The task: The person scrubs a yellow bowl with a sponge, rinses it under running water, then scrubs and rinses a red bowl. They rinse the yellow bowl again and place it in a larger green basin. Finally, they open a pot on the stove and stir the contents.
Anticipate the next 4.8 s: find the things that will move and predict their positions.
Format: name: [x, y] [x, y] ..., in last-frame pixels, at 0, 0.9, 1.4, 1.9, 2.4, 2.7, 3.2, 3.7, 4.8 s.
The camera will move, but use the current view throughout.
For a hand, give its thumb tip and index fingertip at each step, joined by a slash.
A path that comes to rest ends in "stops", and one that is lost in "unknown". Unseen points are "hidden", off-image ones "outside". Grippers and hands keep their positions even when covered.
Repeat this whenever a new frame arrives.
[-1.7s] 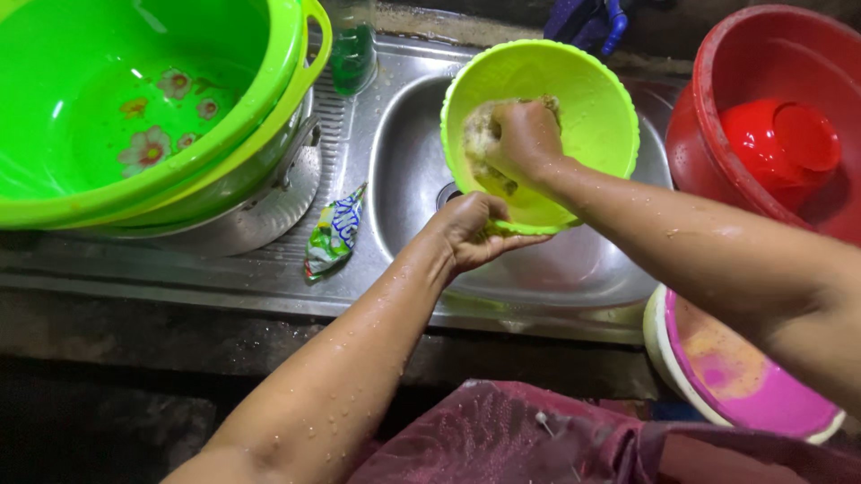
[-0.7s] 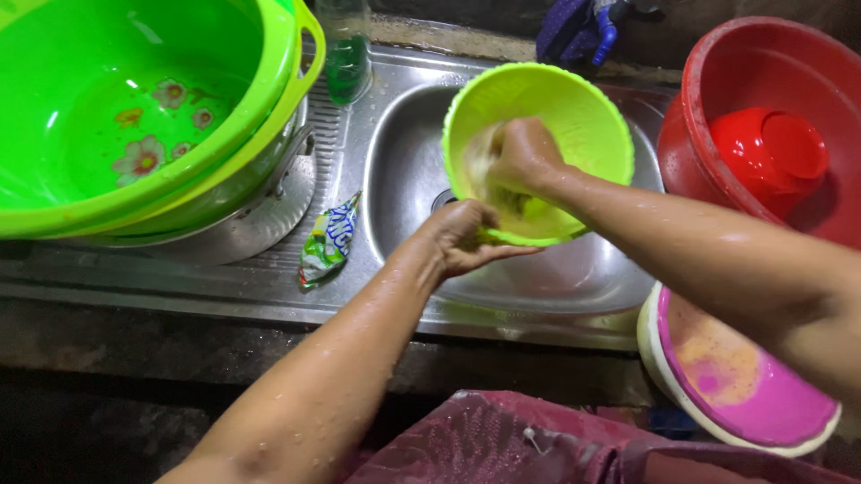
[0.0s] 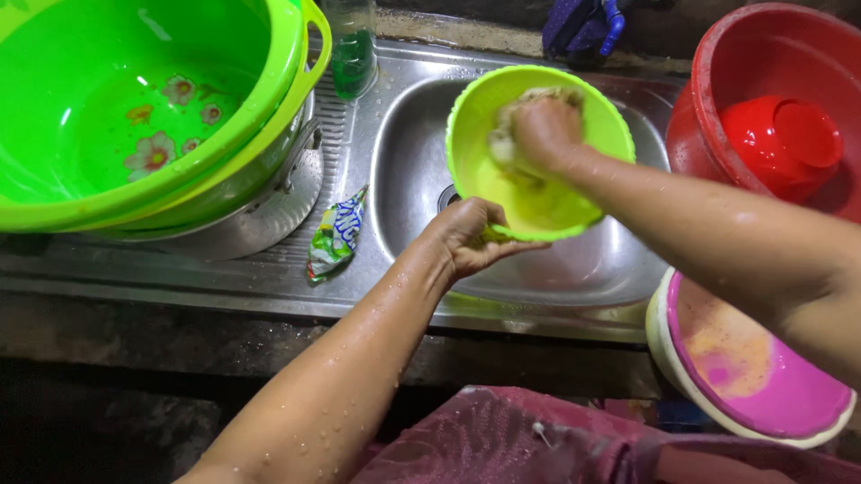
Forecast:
small yellow-green bowl: [540, 152] [514, 143] [528, 145] [531, 159] [512, 169] [510, 158] [527, 158] [523, 139] [533, 134]
worn scrubbing sponge: [527, 128] [503, 188] [521, 149] [700, 156] [707, 338] stops
black tap handle: [648, 7] [648, 7] [648, 7] [648, 7] [648, 7] [648, 7] [603, 26] [595, 44] [595, 44]
left hand: [503, 215]/[515, 200] [497, 206]/[506, 192] [502, 208]/[506, 198] [506, 211]/[514, 206] [497, 209]/[508, 216] [492, 199]/[507, 201] [503, 196]/[512, 197] [505, 187]/[514, 175] [505, 176]/[519, 177]
right hand: [507, 163]/[517, 152] [508, 173]/[506, 162] [507, 169]/[509, 146] [693, 155]/[669, 153] [663, 242]/[650, 243] [598, 55]/[593, 28] [594, 86]/[590, 82] [510, 175]/[508, 175] [531, 149]/[540, 136]

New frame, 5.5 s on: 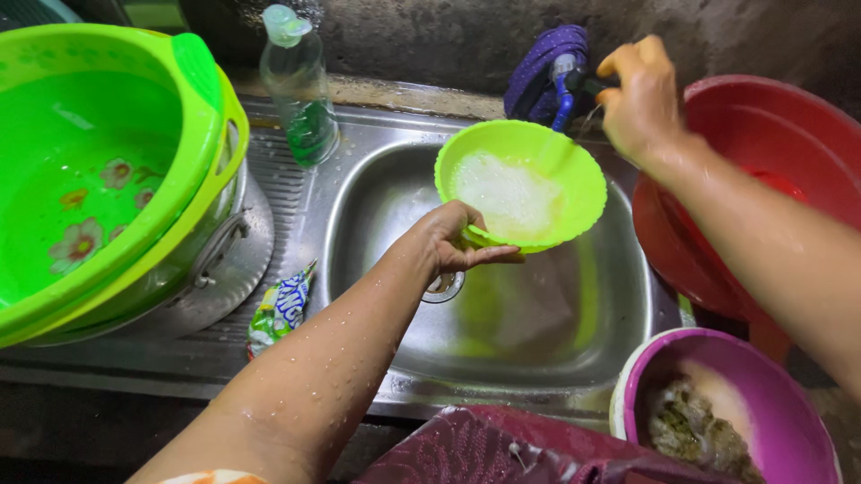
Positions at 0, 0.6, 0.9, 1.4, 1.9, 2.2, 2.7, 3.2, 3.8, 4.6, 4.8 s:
small yellow-green bowl: [521, 186] [565, 247] [520, 227] [537, 206] [514, 191] [519, 196] [505, 202] [517, 226] [531, 221] [522, 184] [533, 200]
black tap handle: [589, 85] [568, 88] [560, 98] [582, 96] stops
left hand: [486, 223]/[506, 224] [506, 300]/[534, 305] [478, 270]/[493, 276] [490, 246]/[498, 240] [485, 232]/[498, 228] [477, 235]/[488, 236] [460, 198]/[473, 214] [436, 184]/[456, 219] [477, 223]/[492, 228] [475, 214]/[462, 176] [477, 225]/[470, 191]
right hand: [601, 96]/[605, 75] [559, 112]/[578, 89] [570, 117]/[579, 109] [488, 212]/[493, 187] [501, 239]/[500, 233] [489, 241]/[489, 241] [541, 183]/[528, 181] [528, 222]/[516, 214] [595, 255]/[563, 237] [498, 234]/[498, 217] [485, 209]/[479, 192]

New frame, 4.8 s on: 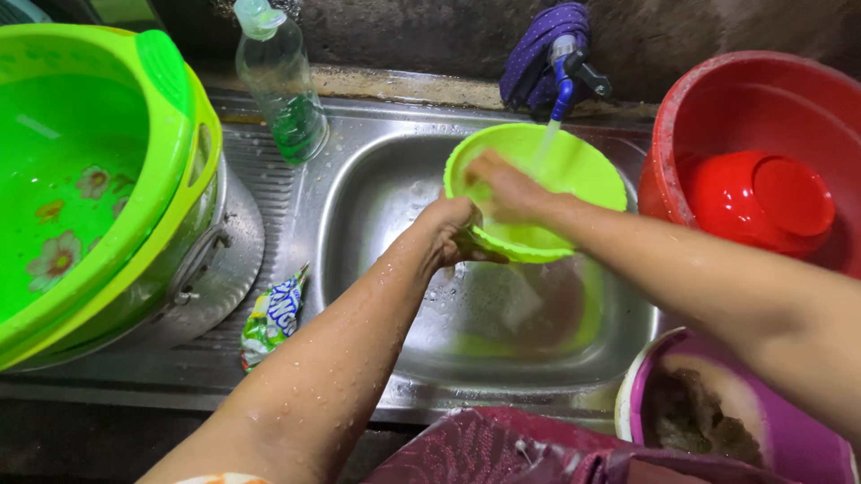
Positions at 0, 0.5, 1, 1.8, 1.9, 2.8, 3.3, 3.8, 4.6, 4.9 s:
small yellow-green bowl: [535, 191] [527, 182] [504, 215] [530, 224] [517, 225] [506, 205] [615, 126] [668, 182] [786, 243] [786, 243]
left hand: [479, 218]/[471, 183] [474, 215]/[461, 175] [434, 191]/[451, 196] [444, 164]/[461, 209] [462, 185]/[476, 204] [427, 159]/[445, 172] [420, 103]/[410, 126] [546, 157]/[514, 129] [336, 128]/[301, 85] [40, 159]/outside
right hand: [487, 201]/[480, 184] [510, 220]/[508, 210] [502, 214]/[494, 205] [539, 205]/[532, 203] [526, 215]/[522, 209] [543, 173]/[525, 166] [717, 149]/[676, 127] [741, 192]/[730, 185] [368, 172]/[366, 130] [278, 101]/[313, 65]

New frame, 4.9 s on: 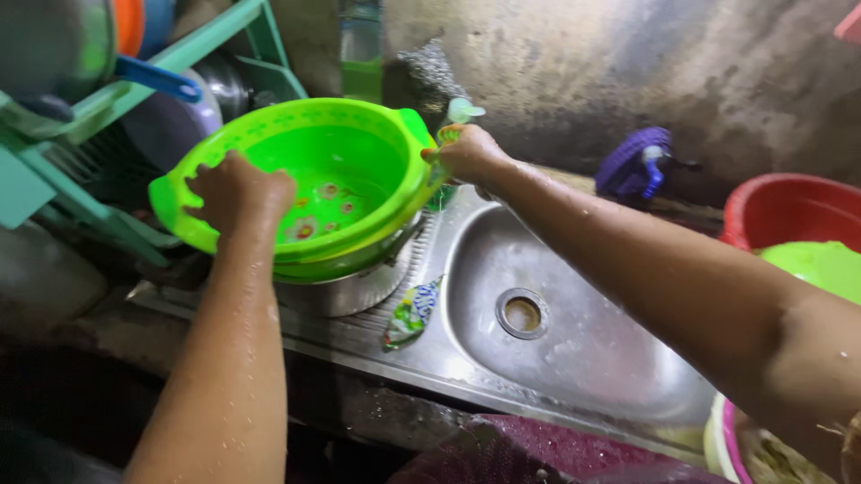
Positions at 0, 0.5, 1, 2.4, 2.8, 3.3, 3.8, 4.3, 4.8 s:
black tap handle: [679, 164] [679, 164] hidden [657, 152] [653, 139] [658, 127] [660, 124] [670, 149] [670, 149]
green basin with flower print: [303, 181] [300, 184] [372, 110] [557, 278] [556, 281] [566, 286] stops
left hand: [279, 176]/[238, 161] [195, 198]/[169, 187] [233, 97]/[183, 80] [490, 272]/[481, 268] [487, 278]/[457, 275] [596, 191]/[593, 189] [590, 189]/[593, 186] [549, 229]/[549, 209] [558, 242]/[572, 206]
right hand: [419, 154]/[440, 135] [409, 153]/[417, 108] [554, 42]/[563, 2] [658, 168]/[678, 165] [656, 156]/[672, 136] [664, 139]/[666, 125] [674, 131]/[666, 118] [585, 235]/[571, 209] [571, 249]/[566, 213]

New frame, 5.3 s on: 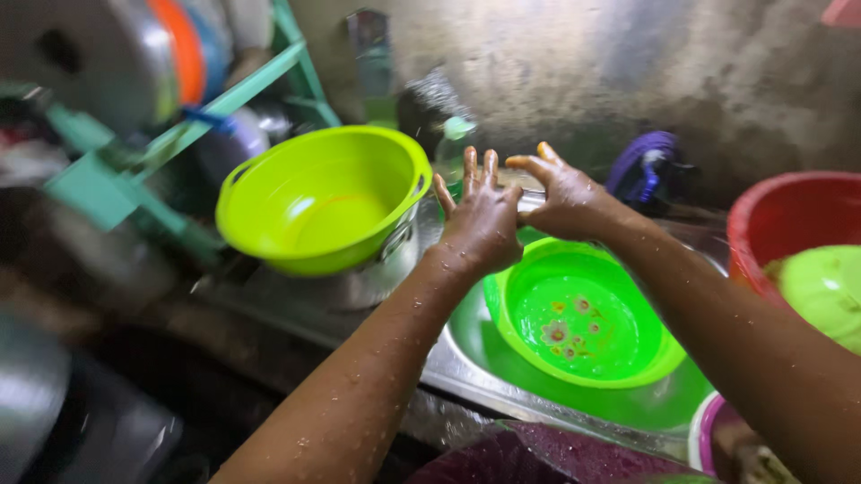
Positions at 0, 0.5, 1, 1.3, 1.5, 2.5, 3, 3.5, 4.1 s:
left hand: [507, 240]/[513, 198] [331, 281]/[311, 230] outside outside outside outside outside unknown
right hand: [509, 221]/[507, 159] [336, 263]/[314, 209] [11, 319]/outside outside outside outside/[22, 111] [139, 64]/[145, 59] [3, 205]/outside outside

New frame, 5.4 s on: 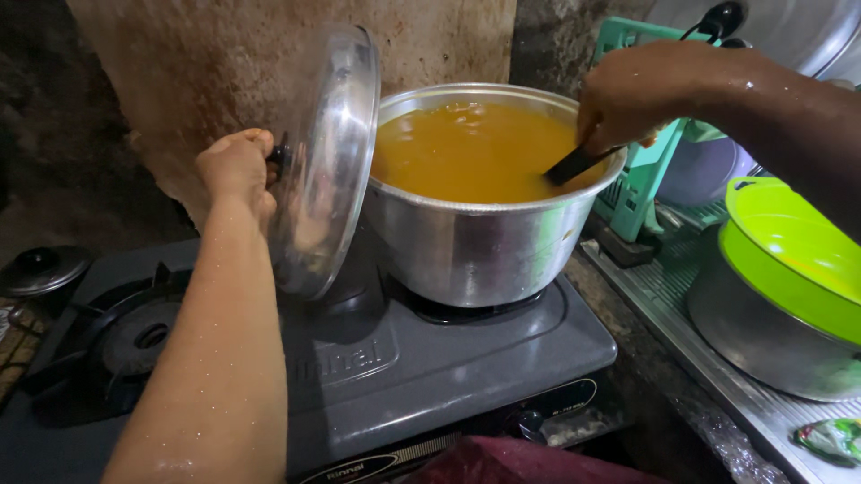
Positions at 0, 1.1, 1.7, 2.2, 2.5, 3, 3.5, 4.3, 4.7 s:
metal pot lid: [323, 161] [318, 148] [327, 139] [331, 134] [334, 135] [356, 114] [410, 80] [421, 90] [432, 101]
black spatula: [579, 161] [593, 151] [517, 189] [549, 155] [600, 150] [579, 173] [560, 167] [535, 174] [610, 104]
left hand: [267, 136]/[269, 130] [258, 122]/[259, 110] [257, 107]/[259, 98] [263, 97]/[259, 84] [267, 93]/[263, 80] [288, 59]/[282, 49] [364, 17]/[358, 13] [382, 33]/[380, 25] [404, 30]/[398, 25]
right hand: [585, 150]/[590, 146] [588, 152]/[618, 147] [535, 176]/[529, 168] [528, 168]/[578, 146] [601, 146]/[620, 135] [565, 180]/[594, 178] [532, 177]/[575, 160] [558, 165]/[551, 157] [660, 104]/[654, 87]

